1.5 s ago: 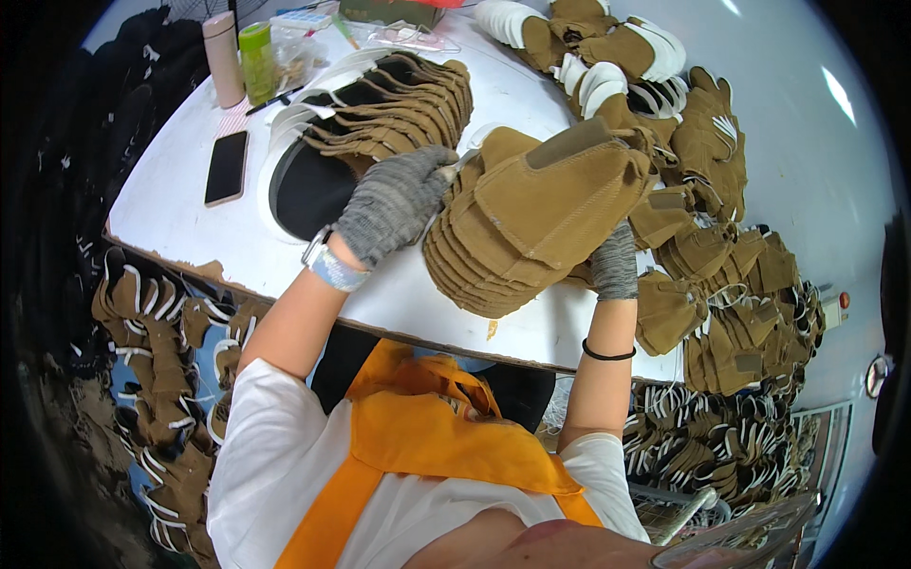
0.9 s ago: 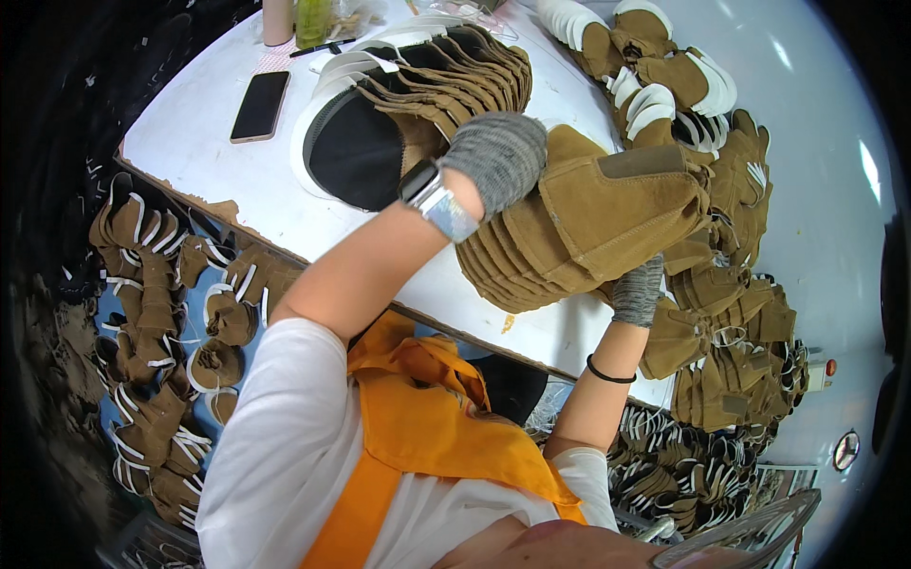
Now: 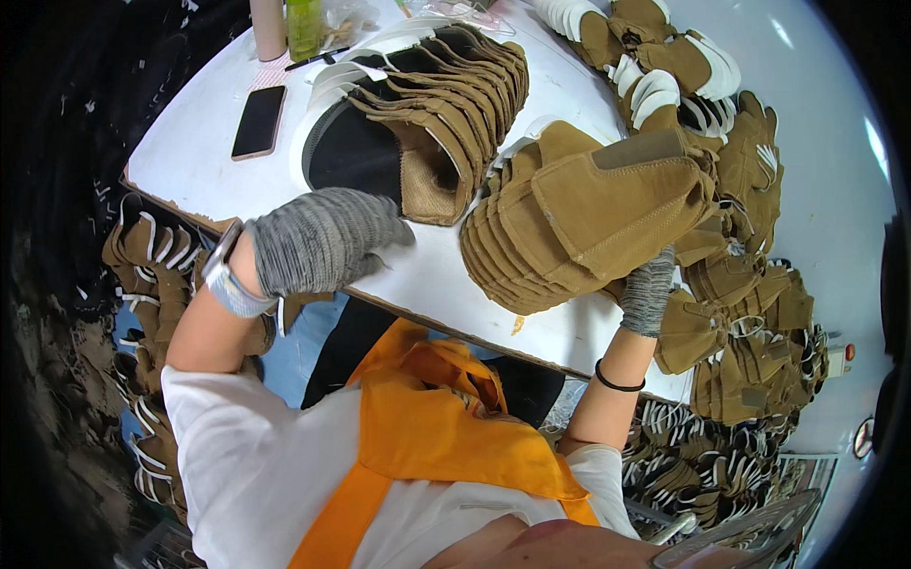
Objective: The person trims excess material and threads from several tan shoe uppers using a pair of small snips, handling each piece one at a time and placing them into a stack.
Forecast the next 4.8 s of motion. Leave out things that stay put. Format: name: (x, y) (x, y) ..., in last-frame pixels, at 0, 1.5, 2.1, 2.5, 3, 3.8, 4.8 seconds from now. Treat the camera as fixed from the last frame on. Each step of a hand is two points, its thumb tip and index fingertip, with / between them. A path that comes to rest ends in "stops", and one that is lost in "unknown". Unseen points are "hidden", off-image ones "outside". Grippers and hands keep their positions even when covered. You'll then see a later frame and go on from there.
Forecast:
tan shoe upper with white toe edge: hidden (651, 298) (660, 328) (715, 362) (696, 366) (687, 363) (685, 327)
tan shoe upper with white toe edge: hidden hidden hidden (685, 287) (708, 310) stops
small thread snips: hidden (688, 359) (692, 382) (722, 430) hidden hidden hidden
left hand: (386, 250)/(406, 232) (626, 280)/(642, 233) (637, 285)/(651, 296) (637, 268)/(639, 261) (649, 312)/(658, 323) (688, 365)/(680, 347) (680, 367)/(671, 315)
right hand: (643, 229)/(642, 216) (682, 333)/(690, 328) (693, 358)/(699, 351) (732, 411)/(734, 410) (720, 414)/(729, 409) (727, 421)/(733, 415) (719, 411)/(728, 412)

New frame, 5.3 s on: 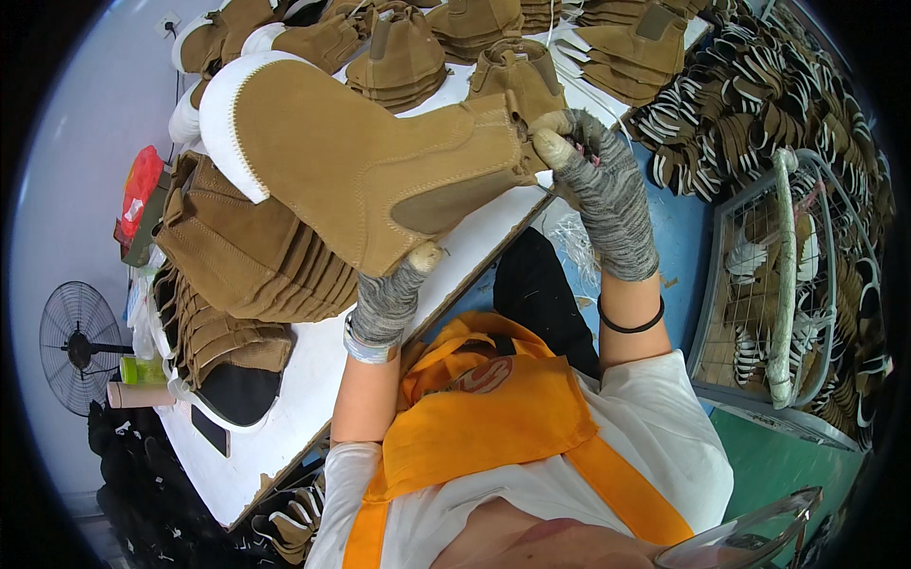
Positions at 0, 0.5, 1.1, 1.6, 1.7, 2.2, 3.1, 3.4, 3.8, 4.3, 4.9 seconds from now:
tan shoe upper with white toe edge: (373, 159) (391, 170) (394, 171) (430, 175) (428, 169) (389, 189) (374, 169) (379, 163) (473, 169) (453, 176) (204, 171)
small thread snips: hidden (541, 203) hidden hidden hidden hidden hidden hidden (562, 156) (551, 164) hidden
left hand: (437, 255)/(405, 198) (335, 225)/(375, 179) (416, 251)/(404, 193) (447, 265)/(446, 227) (431, 247)/(430, 214) (325, 219)/(381, 178) (347, 196)/(386, 162) (340, 213)/(376, 172) (414, 216)/(422, 179) (378, 214)/(379, 169) (177, 269)/(130, 218)
right hand: (543, 138)/(535, 133) (486, 200)/(492, 173) (529, 178)/(539, 136) (545, 168)/(544, 141) (557, 162)/(560, 136) (529, 207)/(512, 185) (529, 167)/(506, 154) (519, 174)/(492, 176) (536, 152)/(512, 151) (519, 172)/(508, 159) (314, 63)/(296, 74)

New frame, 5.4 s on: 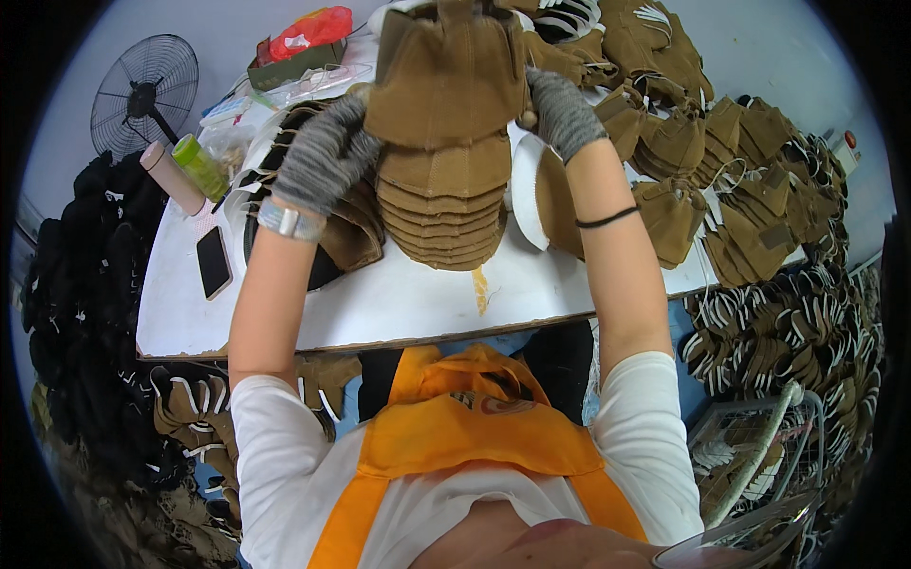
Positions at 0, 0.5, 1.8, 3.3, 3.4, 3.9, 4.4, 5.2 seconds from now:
tan shoe upper with white toe edge: (446, 78) (444, 94) (467, 128) (462, 113) stops
tan shoe upper with white toe edge: (552, 202) (552, 202) (552, 202) (620, 218) (619, 216) (639, 211) (633, 201) (637, 208)
small thread snips: hidden (521, 102) hidden (680, 287) (679, 287) (681, 301) (686, 317) (678, 331)
left hand: (384, 131)/(385, 102) (378, 143)/(383, 115) (453, 91)/(444, 65) (589, 217)/(602, 211) (585, 212)/(601, 211) (608, 245)/(615, 229) (593, 232)/(597, 214) (572, 214)/(586, 200)
right hand: (516, 90)/(510, 85) (510, 116)/(513, 124) (538, 60)/(536, 51) (665, 283)/(679, 258) (661, 287)/(680, 257) (636, 284)/(696, 267) (675, 295)/(683, 283) (654, 322)/(677, 296)

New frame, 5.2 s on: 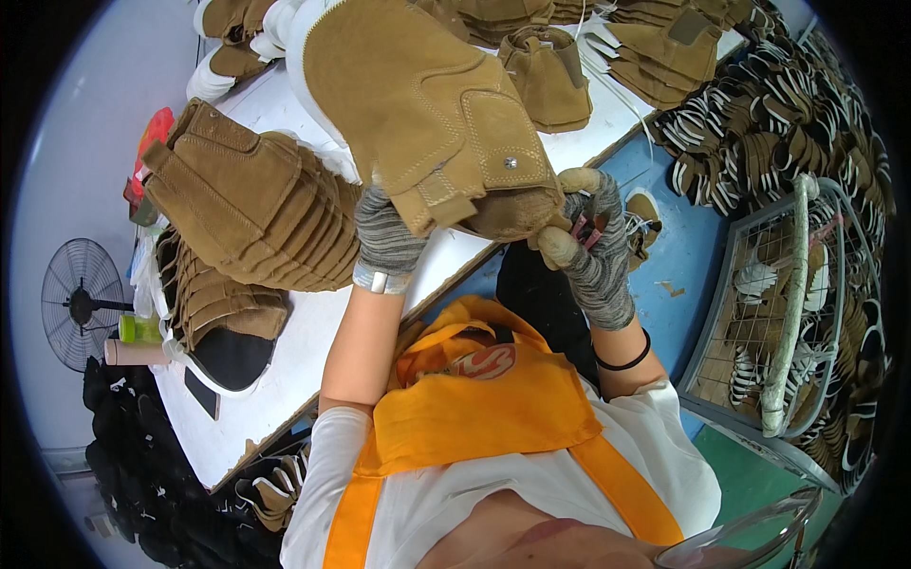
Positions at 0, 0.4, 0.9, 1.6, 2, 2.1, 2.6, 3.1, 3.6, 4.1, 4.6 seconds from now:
tan shoe upper with white toe edge: (427, 121) (415, 128) (423, 149) (439, 192) (432, 196) (431, 199) (430, 198) (424, 198) (435, 203) (424, 202) (425, 203)
small thread snips: (588, 228) (607, 216) (542, 209) (485, 206) (480, 205) (477, 207) (472, 216) (458, 219) (499, 171) (495, 220) (475, 191)
left hand: (387, 170)/(411, 135) (396, 186)/(406, 141) (404, 184)/(412, 150) (450, 223)/(439, 188) (450, 238)/(434, 198) (443, 238)/(431, 201) (427, 232)/(425, 215) (427, 224)/(427, 214) (423, 229)/(428, 213) (410, 220)/(428, 213) (409, 218)/(428, 207)
right hand: (542, 237)/(567, 180) (542, 204)/(557, 151) (514, 183)/(484, 160) (489, 204)/(476, 174) (464, 210)/(461, 192) (463, 210)/(456, 195) (463, 219)/(457, 201) (461, 223)/(449, 193) (472, 181)/(477, 149) (471, 218)/(458, 199) (468, 188)/(455, 166)

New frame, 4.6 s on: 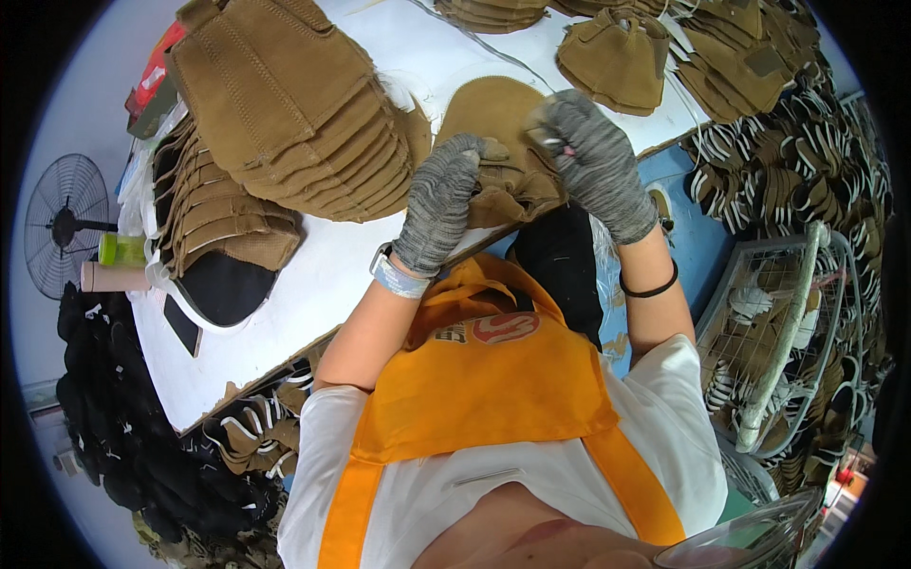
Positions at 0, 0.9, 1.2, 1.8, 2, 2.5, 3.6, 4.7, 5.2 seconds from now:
tan shoe upper with white toe edge: (501, 145) (521, 158) (513, 156) (503, 152) (502, 151) (506, 153) (523, 180) (495, 181) (492, 176)
small thread snips: (555, 147) (583, 180) (564, 235) (563, 188) (565, 188) (576, 136) (602, 198) (596, 200) (588, 199)
left hand: (476, 157)/(494, 151) (477, 200)/(498, 183) (491, 191)/(503, 169) (492, 184)/(492, 169) (495, 179)/(491, 170) (491, 182)/(492, 172) (546, 232)/(545, 138) (434, 139)/(476, 89) (552, 238)/(535, 161)
right hand: (548, 141)/(541, 115) (559, 179)/(553, 166) (548, 213)/(527, 195) (529, 196)/(523, 169) (534, 191)/(525, 161) (566, 139)/(568, 115) (572, 202)/(556, 159) (556, 216)/(560, 172) (548, 212)/(551, 182)

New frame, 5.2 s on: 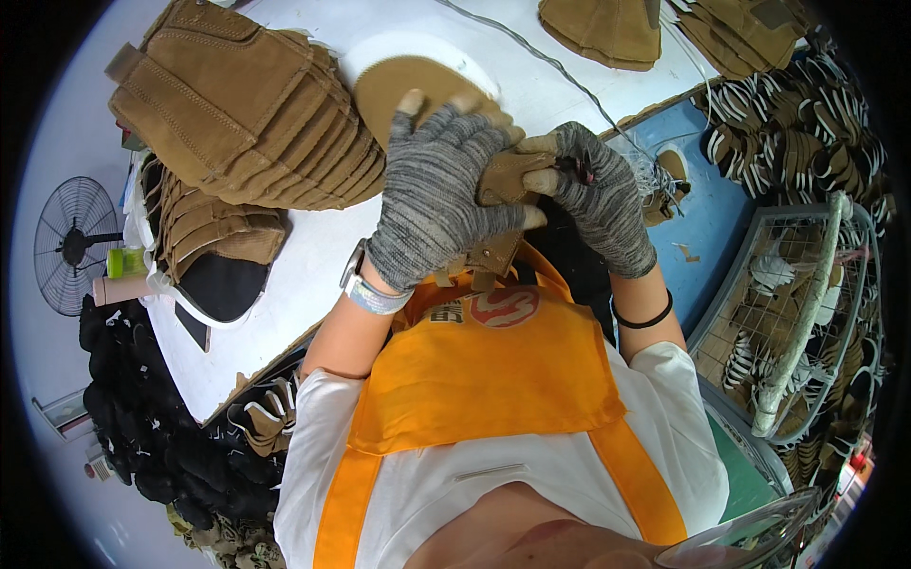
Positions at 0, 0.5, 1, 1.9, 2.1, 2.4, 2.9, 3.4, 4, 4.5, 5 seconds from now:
tan shoe upper with white toe edge: (463, 149) (503, 171) (506, 171) (503, 175) (502, 176) (498, 178) (489, 177) (486, 183) (489, 179) (488, 177) (491, 171)
small thread snips: (575, 166) (568, 173) (562, 180) (561, 180) (555, 183) (544, 190) (546, 183) (524, 190) (523, 187) (527, 178) (531, 158)
left hand: (535, 213)/(510, 129) (551, 206)/(526, 165) (543, 206)/(524, 167) (536, 214)/(523, 168) (534, 214)/(520, 172) (527, 218)/(516, 177) (519, 224)/(508, 178) (517, 222)/(513, 169) (518, 213)/(516, 164) (525, 207)/(514, 154) (522, 200)/(524, 135)
right hand: (528, 184)/(532, 150) (599, 168)/(593, 151) (570, 201)/(574, 157) (575, 204)/(570, 163) (578, 199)/(568, 173) (565, 202)/(548, 173) (558, 203)/(537, 156) (544, 209)/(525, 168) (549, 197)/(520, 160) (557, 192)/(536, 166) (556, 177)/(542, 154)

